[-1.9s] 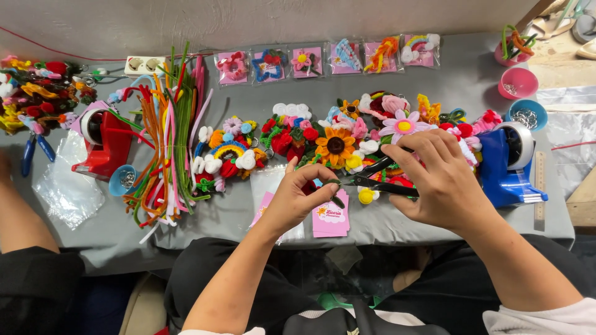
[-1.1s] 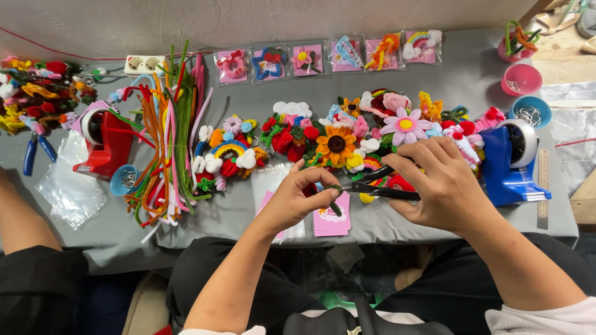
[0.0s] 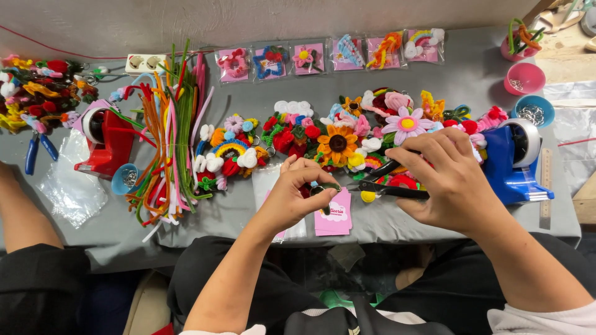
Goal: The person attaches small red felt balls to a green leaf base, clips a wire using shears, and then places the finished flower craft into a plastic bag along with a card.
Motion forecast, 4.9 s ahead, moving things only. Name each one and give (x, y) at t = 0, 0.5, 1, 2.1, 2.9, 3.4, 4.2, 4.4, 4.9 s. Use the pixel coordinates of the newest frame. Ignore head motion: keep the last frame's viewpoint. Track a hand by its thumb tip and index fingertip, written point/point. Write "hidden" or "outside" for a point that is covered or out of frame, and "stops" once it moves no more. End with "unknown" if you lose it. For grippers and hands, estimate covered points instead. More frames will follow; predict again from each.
red cherry craft with green leaves: (319, 192) (320, 196) (318, 197) (320, 192) (328, 170) (337, 173) (331, 166) (336, 167) (310, 153)
black-handled cutting pliers: (382, 183) (377, 191) (375, 192) (403, 180) (395, 207) stops
left hand: (333, 197)/(333, 194) (336, 203)/(335, 198) (333, 204)/(333, 200) (332, 190)/(333, 189) (318, 153)/(319, 152) (325, 160)/(326, 156) (326, 162)/(324, 158) (336, 166)/(334, 162) (302, 153)/(301, 147)
right hand: (402, 197)/(392, 153) (396, 202)/(383, 159) (397, 202)/(385, 165) (400, 197)/(395, 167) (388, 210)/(401, 191) (350, 179)/(350, 159) (340, 172)/(340, 171) (335, 172)/(336, 172) (351, 209)/(351, 211)

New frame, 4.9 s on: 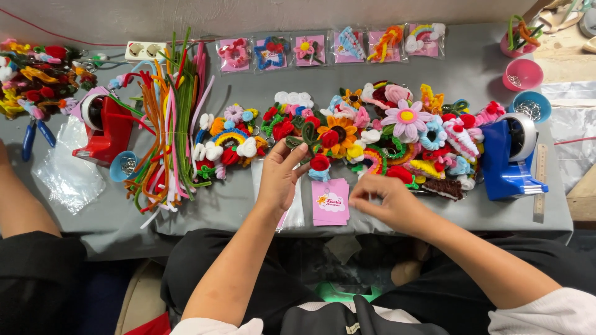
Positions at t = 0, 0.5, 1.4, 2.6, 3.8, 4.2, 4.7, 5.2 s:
red cherry craft with green leaves: (313, 146) (313, 151) (321, 158) (319, 155) (328, 158) (327, 156) (328, 155) (339, 161)
left hand: (306, 146)/(304, 140) (305, 151)/(304, 145) (313, 157)/(312, 150) (310, 154)/(310, 148) (321, 156)/(320, 150) (319, 155)/(319, 147) (320, 154)/(319, 148) (334, 159)/(333, 153)
right hand: (353, 203)/(353, 206) (346, 219)/(351, 220) (337, 200)/(339, 211) (327, 238)/(343, 245) (331, 192)/(333, 194) (353, 169)/(347, 174) (356, 174)/(356, 178) (345, 175)/(344, 176)

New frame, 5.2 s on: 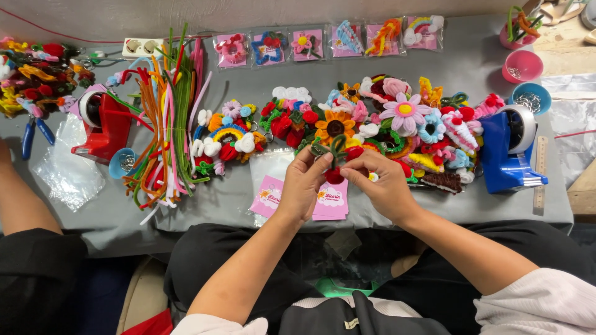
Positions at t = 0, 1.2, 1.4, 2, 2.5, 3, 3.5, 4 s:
red cherry craft with green leaves: (336, 157) (340, 161) (328, 156) (317, 146) (346, 173) (340, 178) (346, 170) (349, 178)
left hand: (331, 156)/(330, 149) (331, 161)/(333, 151) (319, 151)/(320, 142) (303, 145)/(307, 139) (340, 168)/(344, 167) (332, 156)/(339, 161) (350, 181)/(351, 164) (349, 180)/(357, 182)
right hand: (341, 171)/(341, 172) (357, 155)/(354, 155) (361, 165)/(361, 167) (347, 207)/(364, 221) (361, 170)/(354, 165) (350, 184)/(346, 172) (354, 168)/(353, 158) (353, 169)/(351, 158)

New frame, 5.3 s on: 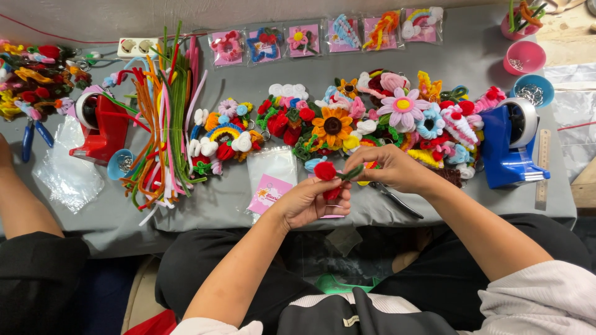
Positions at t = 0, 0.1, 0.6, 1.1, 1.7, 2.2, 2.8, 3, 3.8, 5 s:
red cherry craft with green leaves: (339, 178) (339, 175) (342, 174) (344, 168) (342, 169) (346, 163) (346, 163) (349, 160) (357, 168) (361, 164)
left hand: (338, 180)/(346, 185) (338, 182)/(347, 173) (333, 172)/(338, 168) (330, 166)/(341, 161) (342, 176)/(337, 166) (311, 157)/(320, 156) (345, 173)/(341, 174) (331, 167)/(329, 168) (322, 174)/(322, 172) (254, 167)/(246, 165)
right hand: (352, 179)/(346, 175) (356, 174)/(354, 174) (359, 147)/(353, 169) (350, 166)/(357, 170) (352, 168)/(357, 171) (355, 164)/(361, 166) (353, 163)/(361, 167) (358, 161)/(365, 163) (366, 167)/(371, 169) (372, 163)/(375, 164)

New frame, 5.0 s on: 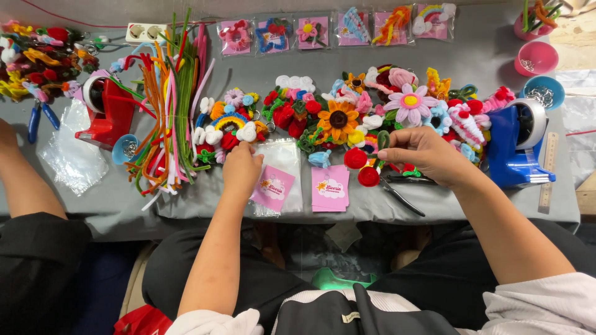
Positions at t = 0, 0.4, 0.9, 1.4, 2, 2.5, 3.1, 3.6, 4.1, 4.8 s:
red cherry craft with green leaves: (371, 159) (369, 159) (369, 157) (392, 120) (397, 114) (381, 131) (382, 132) (374, 149) (369, 171) (390, 127)
clear plastic bag with pink card: (274, 183) (275, 184) (273, 178) (318, 169) (336, 173) (334, 179) (332, 180) (333, 183) (339, 196) (351, 147)
left hand: (261, 158)/(253, 155) (268, 166)/(250, 158) (259, 159)/(254, 159) (292, 146)/(299, 141) (334, 155)/(336, 150) (334, 156)/(335, 152) (336, 159)/(335, 155) (337, 162)/(336, 158) (342, 163)/(347, 167) (327, 161)/(326, 153)
right hand: (382, 158)/(385, 159) (380, 159)/(382, 160) (379, 157)/(383, 159) (403, 126)/(405, 121) (416, 115)/(413, 113) (398, 130)/(393, 130) (397, 129)/(394, 129) (391, 149)/(388, 151) (381, 167)/(379, 168) (399, 119)/(407, 125)

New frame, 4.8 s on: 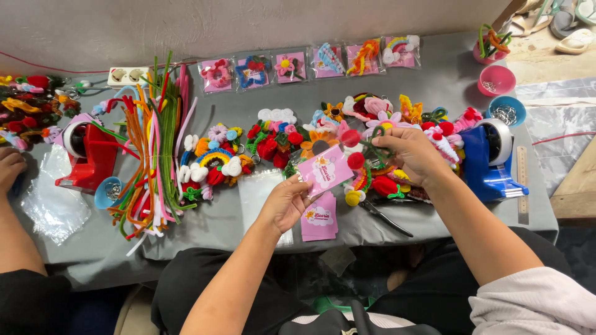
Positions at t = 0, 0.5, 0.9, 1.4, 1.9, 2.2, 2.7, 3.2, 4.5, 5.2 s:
red cherry craft with green leaves: (364, 148) (359, 164) (352, 164) (344, 173) (349, 166) (349, 162) (345, 168) (341, 171) (332, 177) (329, 179)
clear plastic bag with pink card: (331, 167) (335, 173) (340, 172) (344, 177) (345, 171) (347, 167) (341, 171) (336, 172) (336, 178) (336, 183)
left hand: (309, 183)/(308, 175) (314, 186)/(317, 171) (320, 187)/(323, 176) (327, 192)/(329, 180) (323, 186)/(325, 170) (323, 189)/(325, 166) (326, 184)/(326, 167) (335, 188)/(321, 165) (324, 184)/(323, 174) (316, 173)/(324, 175)
right hand: (371, 140)/(380, 145) (369, 160)/(373, 163) (378, 163)/(369, 151) (366, 172)/(359, 169) (365, 165)/(365, 164) (361, 164)/(365, 165) (357, 167)/(359, 170) (353, 190)/(358, 176) (345, 180)/(347, 174) (357, 166)/(355, 167)

